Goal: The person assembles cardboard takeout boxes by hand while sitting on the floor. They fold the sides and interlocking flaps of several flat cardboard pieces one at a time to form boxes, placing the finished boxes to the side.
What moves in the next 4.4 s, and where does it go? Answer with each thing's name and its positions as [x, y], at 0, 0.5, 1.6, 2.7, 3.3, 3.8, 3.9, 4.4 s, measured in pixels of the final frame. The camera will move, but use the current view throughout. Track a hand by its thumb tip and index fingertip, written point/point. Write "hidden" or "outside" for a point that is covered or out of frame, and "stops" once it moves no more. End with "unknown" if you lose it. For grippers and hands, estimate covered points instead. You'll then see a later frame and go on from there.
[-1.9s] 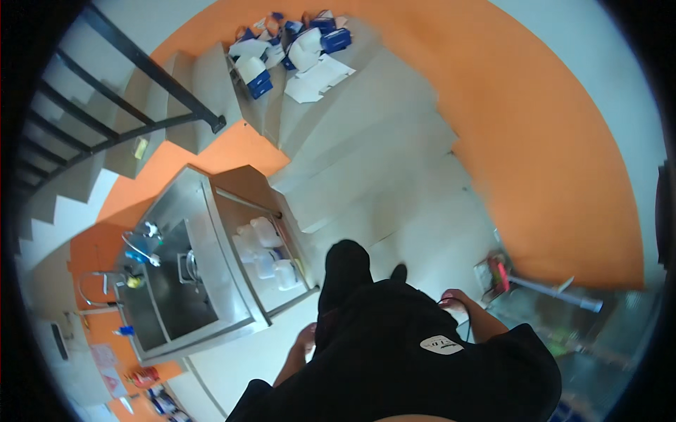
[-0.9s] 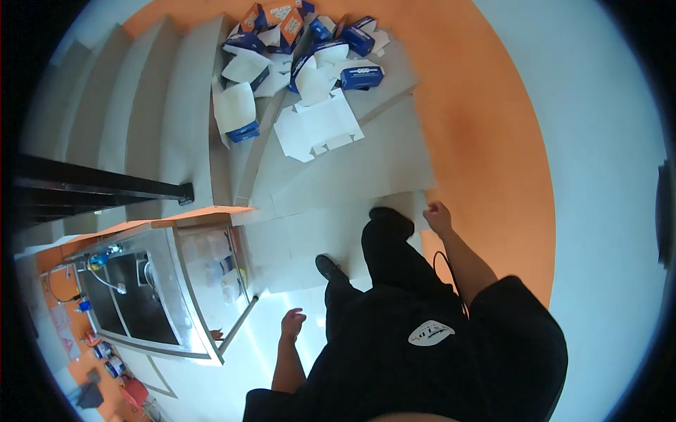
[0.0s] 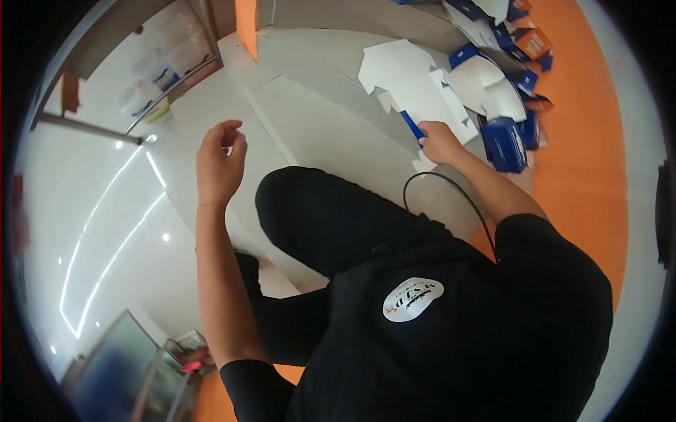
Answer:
blue and white cardboard takeout box: [410, 90] [421, 87] [422, 95] [461, 77] [376, 128] [360, 138] [351, 151] [288, 214]
left hand: [244, 135]/[243, 124] [411, 110]/[393, 113] [403, 124]/[395, 124] [439, 128]/[421, 113] [357, 169]/[349, 163] [349, 190]/[317, 179] [358, 195]/[326, 178] [292, 205]/[270, 191]
right hand: [423, 136]/[419, 131] [408, 122]/[407, 120] [410, 148]/[413, 119] [493, 151]/[472, 126] [445, 126]/[425, 119] [390, 167]/[384, 147] [381, 177]/[374, 155] [376, 213]/[373, 208]

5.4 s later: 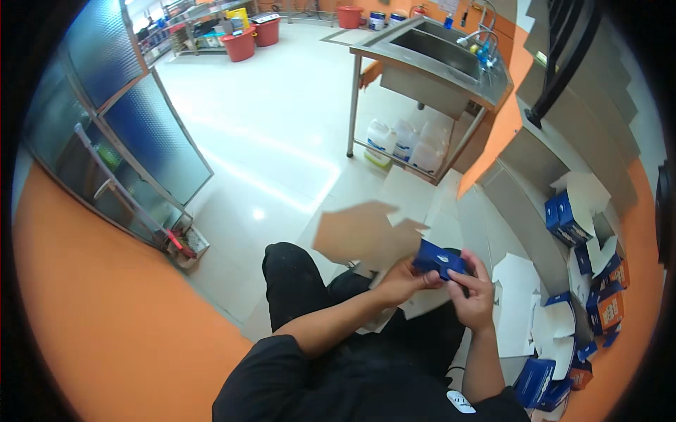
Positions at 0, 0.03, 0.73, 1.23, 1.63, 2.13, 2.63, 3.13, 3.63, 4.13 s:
blue and white cardboard takeout box: [396, 251] [398, 255] [439, 216] [442, 227] [433, 250] [424, 247] [407, 251] [416, 249] [385, 201] [425, 214]
left hand: [436, 269]/[441, 259] [436, 279]/[443, 266] [408, 237]/[410, 231] [405, 243]/[406, 235] [420, 262]/[426, 255] [432, 283]/[436, 273] [429, 277]/[428, 265] [430, 283]/[433, 271] [384, 214]/[381, 208] [401, 235]/[406, 225]
right hand: [451, 278]/[452, 266] [456, 278]/[457, 266] [490, 308]/[501, 284] [449, 313]/[453, 297] [445, 324]/[444, 307] [334, 307]/[323, 281] [272, 270]/[263, 256] [282, 292]/[280, 278] [431, 325]/[426, 305] [410, 344]/[413, 326]

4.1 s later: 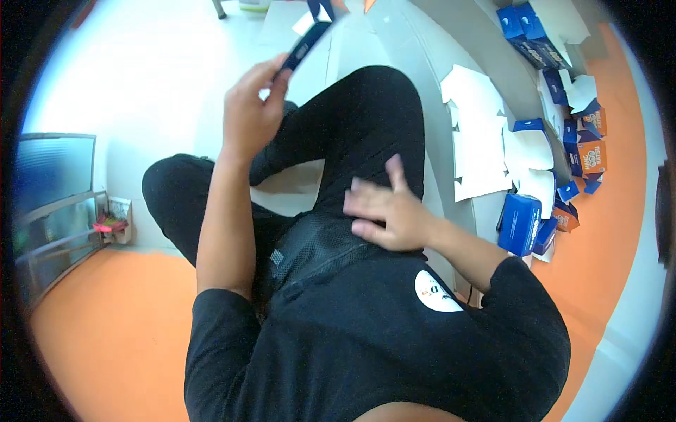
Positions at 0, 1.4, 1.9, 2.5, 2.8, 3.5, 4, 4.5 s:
blue and white cardboard takeout box: [313, 30] [333, 99] [381, 68] [351, 69] [351, 67] [356, 67] [387, 83] [394, 94]
left hand: [285, 70]/[289, 53] [363, 125]/[358, 135] [333, 130]/[336, 106] [345, 112]/[346, 105] [349, 114]/[346, 109] [359, 134]/[362, 107] [340, 136]/[330, 107] [326, 145]/[338, 118]
right hand: [358, 210]/[355, 183] [398, 120]/[398, 112] [425, 109]/[426, 102] [396, 124]/[394, 119] [393, 125]/[389, 120] [378, 123]/[383, 115] [529, 97]/[521, 87] [480, 97]/[471, 76]

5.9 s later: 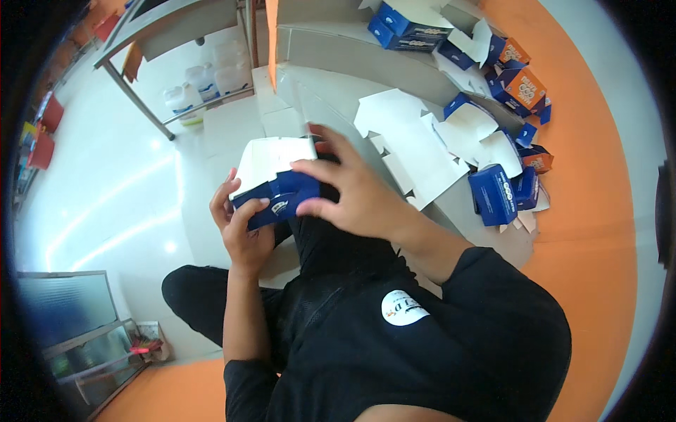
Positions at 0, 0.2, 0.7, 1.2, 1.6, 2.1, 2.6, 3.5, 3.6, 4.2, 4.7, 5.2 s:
blue and white cardboard takeout box: [280, 177] [297, 168] [485, 55] [558, 133] stops
blue and white cardboard takeout box: [410, 146] [410, 146] [410, 146] [417, 139] [413, 128] [453, 90] [293, 171] [293, 165] [277, 177] [219, 185] [241, 199] [288, 195]
left hand: [269, 206]/[269, 202] [276, 204]/[283, 201] [277, 196]/[240, 176] [290, 200]/[286, 179] [288, 199]/[286, 179] [289, 198]/[288, 180] [267, 193]/[266, 174] [321, 203]/[303, 184] [315, 200]/[308, 183] [271, 183]/[283, 178] [304, 192]/[311, 182] [300, 222]/[303, 217]
right hand: [304, 208]/[295, 168] [316, 191]/[310, 166] [465, 93]/[496, 86] [402, 181]/[404, 170] [431, 139]/[430, 145] [469, 123]/[468, 122] [339, 196]/[333, 184] [329, 192]/[336, 183] [327, 184]/[326, 182] [311, 198]/[298, 191] [307, 181]/[303, 161] [369, 133]/[362, 129]

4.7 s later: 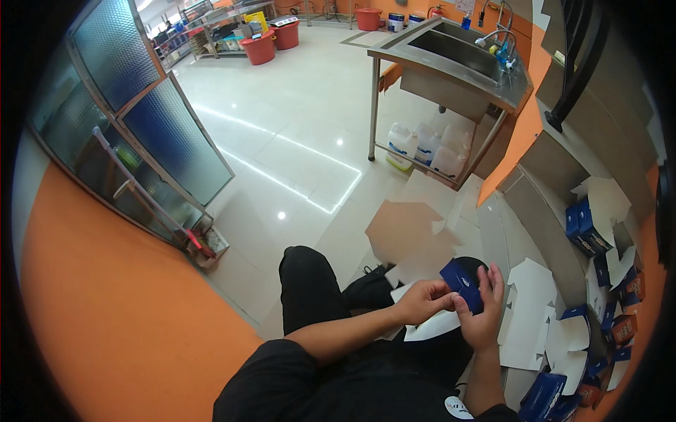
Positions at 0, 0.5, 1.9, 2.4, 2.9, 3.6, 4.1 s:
blue and white cardboard takeout box: [428, 264] [448, 287] [434, 282] [428, 280] [430, 278] [449, 265] [454, 261]
left hand: [455, 295]/[462, 292] [429, 310]/[433, 308] [444, 306]/[448, 303] [443, 309]/[447, 304] [441, 315]/[452, 294] [438, 298]/[437, 294] [439, 303]/[443, 301]
right hand: [465, 290]/[473, 275] [517, 290]/[513, 283] [464, 317]/[475, 314] [464, 316]/[469, 310] [470, 315]/[475, 310] [461, 315]/[464, 312] [457, 314]/[458, 312]

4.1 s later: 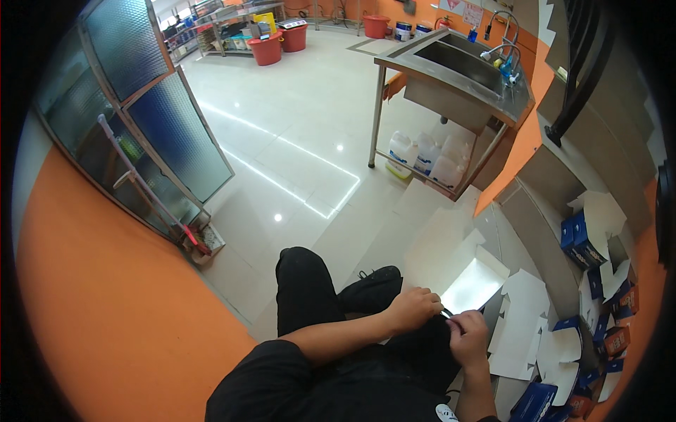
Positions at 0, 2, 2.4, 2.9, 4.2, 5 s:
blue and white cardboard takeout box: [449, 269] [474, 270] [475, 275] [477, 284] [471, 280] [464, 285]
left hand: [432, 309]/[436, 308] [423, 294]/[421, 282] [406, 285]/[414, 277] [418, 290]/[432, 278] [439, 306]/[453, 287] [430, 303]/[446, 294]
right hand: [450, 321]/[451, 319] [532, 293]/[529, 285] [520, 295]/[516, 282] [504, 296]/[508, 284] [472, 299]/[487, 290] [461, 305]/[475, 294]

